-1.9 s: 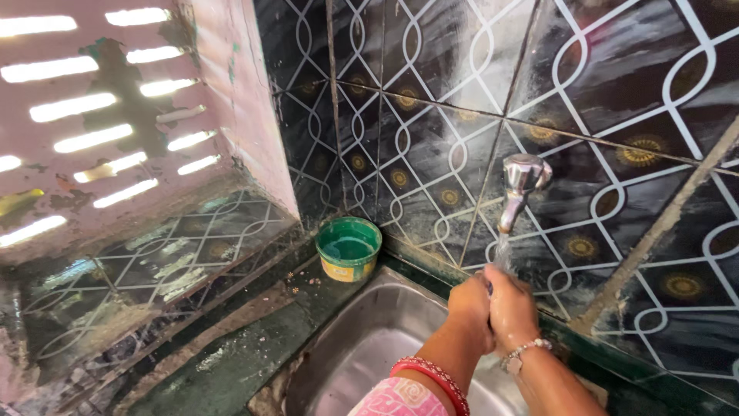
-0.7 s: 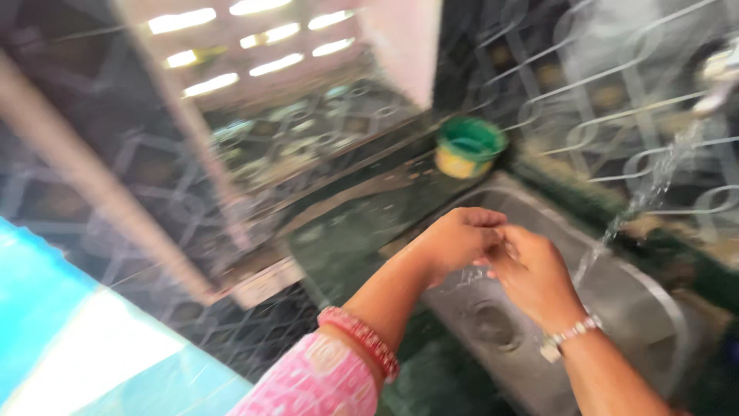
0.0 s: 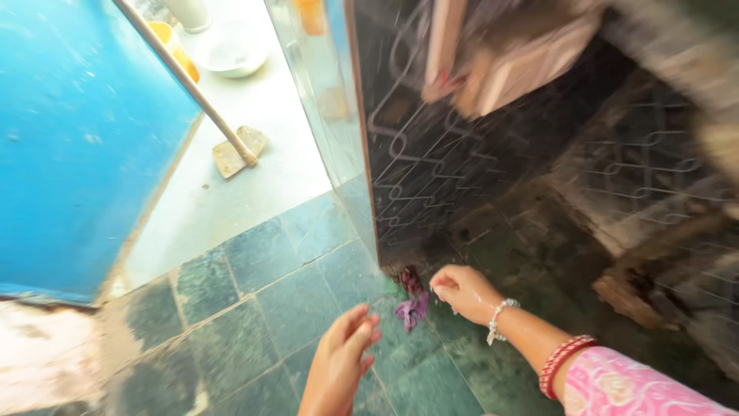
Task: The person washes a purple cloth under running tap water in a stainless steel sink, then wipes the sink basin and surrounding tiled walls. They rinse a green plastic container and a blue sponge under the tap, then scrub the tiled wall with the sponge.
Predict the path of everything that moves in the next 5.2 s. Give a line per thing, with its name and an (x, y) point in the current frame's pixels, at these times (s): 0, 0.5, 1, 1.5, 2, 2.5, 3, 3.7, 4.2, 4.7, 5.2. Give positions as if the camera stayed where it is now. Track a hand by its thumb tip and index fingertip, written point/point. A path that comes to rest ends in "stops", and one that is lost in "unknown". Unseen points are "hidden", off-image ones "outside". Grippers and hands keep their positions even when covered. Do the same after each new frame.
maroon patterned cloth: (409, 281) (409, 281) (418, 328) (532, 272) outside outside outside outside outside outside outside
left hand: (365, 325)/(365, 310) (358, 369)/(358, 356) (368, 397)/(362, 381) (472, 267)/(473, 246) outside outside outside outside outside outside outside
right hand: (437, 290)/(434, 289) (414, 351)/(405, 336) (438, 330)/(439, 325) (559, 278)/(560, 265) outside outside outside outside outside outside outside

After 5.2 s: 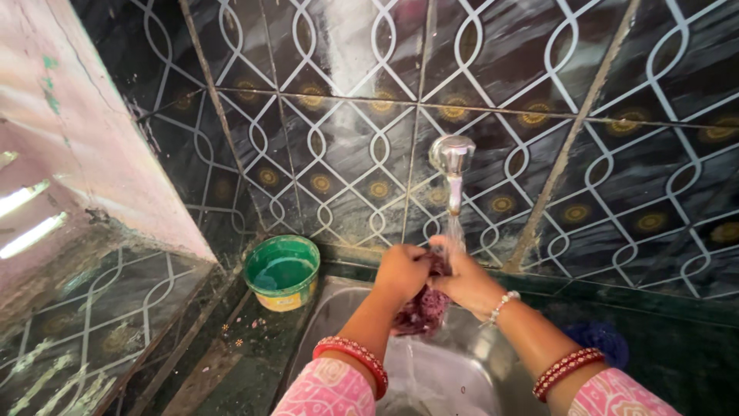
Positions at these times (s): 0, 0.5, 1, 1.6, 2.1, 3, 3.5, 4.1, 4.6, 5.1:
maroon patterned cloth: (425, 300) (456, 299) (477, 317) (467, 291) (448, 291) (447, 302) (446, 308) (441, 303) (452, 303) (436, 327)
left hand: (430, 258)/(428, 260) (419, 284)/(418, 277) (448, 261)/(447, 267) (434, 290)/(434, 281) (415, 274)/(396, 285) (426, 259)/(444, 263) (442, 260)/(453, 271) (409, 308)/(388, 290) (439, 284)/(432, 284) (459, 269)/(452, 253)
right hand: (430, 277)/(423, 258) (456, 271)/(461, 276) (455, 287)/(461, 272) (470, 248)/(461, 250) (481, 244)/(473, 242) (423, 264)/(419, 270) (436, 256)/(437, 267) (441, 261)/(437, 260) (461, 252)/(455, 247) (449, 275)/(437, 258)

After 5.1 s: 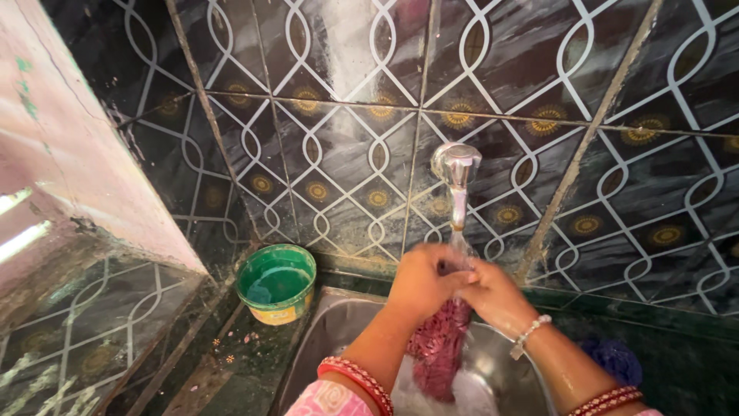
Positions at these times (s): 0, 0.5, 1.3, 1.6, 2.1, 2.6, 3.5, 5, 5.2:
maroon patterned cloth: (439, 341) (452, 309) (438, 344) (465, 268) (455, 294) (465, 291) hidden (455, 294) (445, 288)
left hand: (464, 280)/(456, 262) (403, 282)/(406, 285) (446, 253)/(446, 249) (453, 302)/(453, 309) (458, 316)/(457, 297) (433, 297)/(438, 301) (441, 271)/(449, 283) (421, 280)/(414, 275) (443, 275)/(442, 267)
right hand: (452, 285)/(440, 267) (472, 257)/(462, 254) (438, 275)/(430, 270) (497, 190)/(487, 195) (458, 224)/(455, 222) (485, 221)/(487, 231) (426, 271)/(429, 288) (459, 274)/(464, 291) (436, 309)/(439, 279)

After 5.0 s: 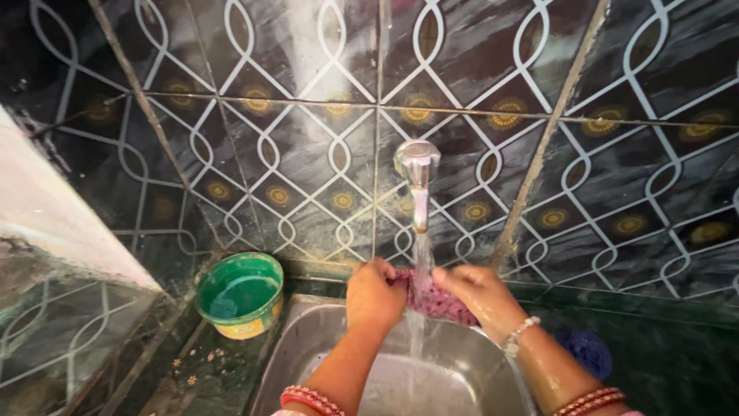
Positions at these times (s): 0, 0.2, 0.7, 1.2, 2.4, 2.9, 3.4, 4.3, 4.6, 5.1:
maroon patterned cloth: (434, 296) (423, 291) (407, 300) (438, 295) (335, 383) outside outside outside outside outside
chrome tap knob: (418, 161) (418, 161) (418, 161) (418, 161) (414, 161) hidden hidden hidden (429, 149) (429, 149)
left hand: (399, 282)/(392, 278) (421, 277)/(419, 269) (388, 269)/(415, 288) (422, 264)/(431, 262) (322, 353)/(324, 354) (301, 391)/(303, 398) (298, 392)/(300, 399) (299, 408)/(305, 404) (312, 396)/(324, 391) (366, 411)/(360, 389)
right hand: (438, 275)/(444, 292) (415, 313)/(417, 281) (407, 298)/(399, 271) (454, 206)/(441, 151) (430, 169)/(435, 169) outside outside outside/(379, 415) outside/(354, 383) outside/(383, 400)

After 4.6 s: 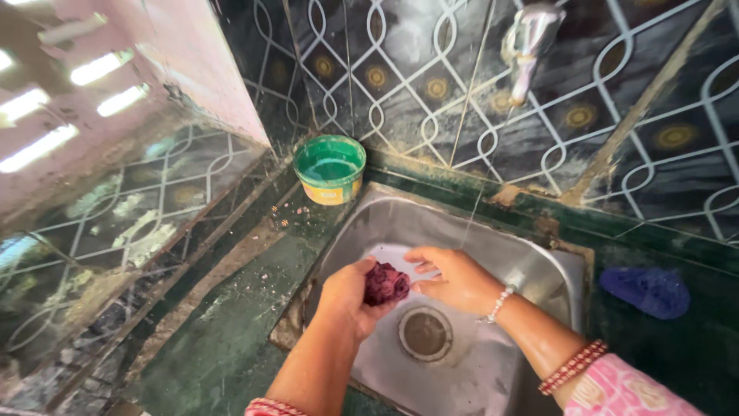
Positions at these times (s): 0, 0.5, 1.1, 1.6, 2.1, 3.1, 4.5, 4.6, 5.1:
maroon patterned cloth: (386, 284) (430, 281) (414, 292) (362, 276) (78, 266) hidden (392, 281) (371, 256) (276, 256)
left hand: (370, 260)/(380, 262) (416, 272)/(414, 257) (398, 279)/(393, 265) (332, 269)/(322, 244) (33, 311)/(23, 288) (410, 208)/(452, 217) (376, 259)/(382, 249) (363, 264)/(361, 236) (230, 265)/(223, 262)
right hand: (419, 290)/(408, 260) (451, 289)/(434, 262) (462, 285)/(443, 254) (373, 283)/(373, 259) (62, 254)/(79, 235) (420, 254)/(421, 251) (400, 229)/(398, 231) (383, 255)/(378, 245) (315, 209)/(309, 206)

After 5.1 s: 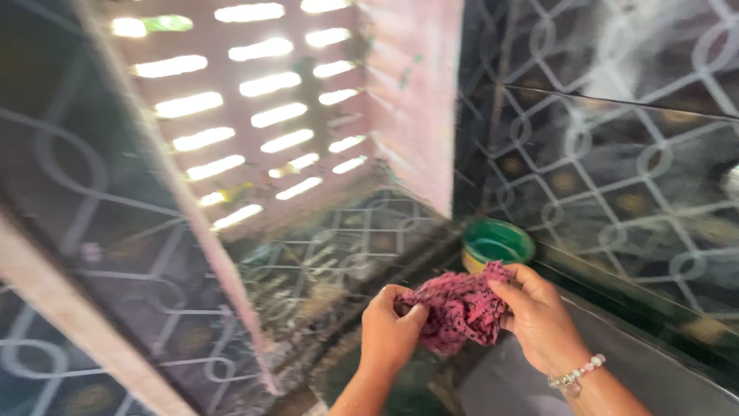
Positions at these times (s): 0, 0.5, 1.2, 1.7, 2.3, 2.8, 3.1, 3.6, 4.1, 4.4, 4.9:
maroon patterned cloth: (456, 309) (339, 281) (281, 290) (291, 252) (374, 221) (406, 221) (402, 233) (357, 263) (355, 275) (336, 287) (286, 273)
left hand: (422, 304)/(414, 300) (327, 286)/(289, 247) (318, 265)/(303, 240) (302, 267)/(280, 250) (308, 264)/(285, 250) (305, 259)/(283, 246) (301, 258)/(279, 245) (302, 261)/(281, 248) (321, 272)/(319, 263) (319, 273)/(320, 269) (287, 267)/(273, 254)
right hand: (497, 281)/(490, 276) (341, 260)/(352, 245) (284, 316)/(262, 295) (291, 263)/(280, 243) (365, 224)/(370, 204) (397, 228)/(413, 208) (389, 240)/(404, 221) (354, 270)/(354, 254) (361, 252)/(345, 256) (337, 273)/(329, 249) (284, 325)/(270, 288)

